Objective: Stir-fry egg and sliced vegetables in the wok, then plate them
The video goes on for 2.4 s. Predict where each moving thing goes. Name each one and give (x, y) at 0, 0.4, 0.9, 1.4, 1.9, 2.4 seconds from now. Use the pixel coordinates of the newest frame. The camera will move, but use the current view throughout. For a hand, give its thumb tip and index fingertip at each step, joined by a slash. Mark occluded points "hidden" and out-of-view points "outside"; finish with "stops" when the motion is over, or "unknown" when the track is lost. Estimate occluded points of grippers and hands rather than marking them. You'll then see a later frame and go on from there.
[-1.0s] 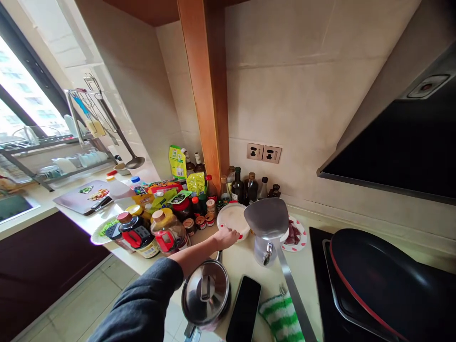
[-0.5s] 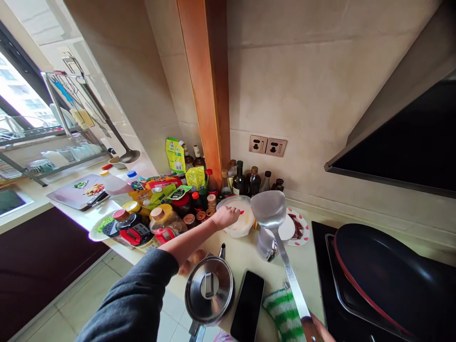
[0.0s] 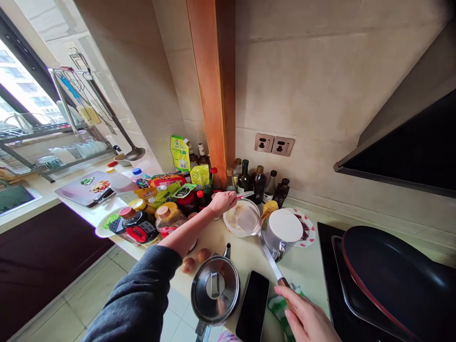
metal spatula with wooden handle: (264, 246) (251, 226) (248, 223) (246, 224) (244, 229) (244, 234)
right hand: (288, 313)/(272, 290) (264, 258)/(254, 244) (258, 252)/(249, 252) (255, 256)/(246, 256) (253, 263)/(243, 261) (252, 269)/(244, 269)

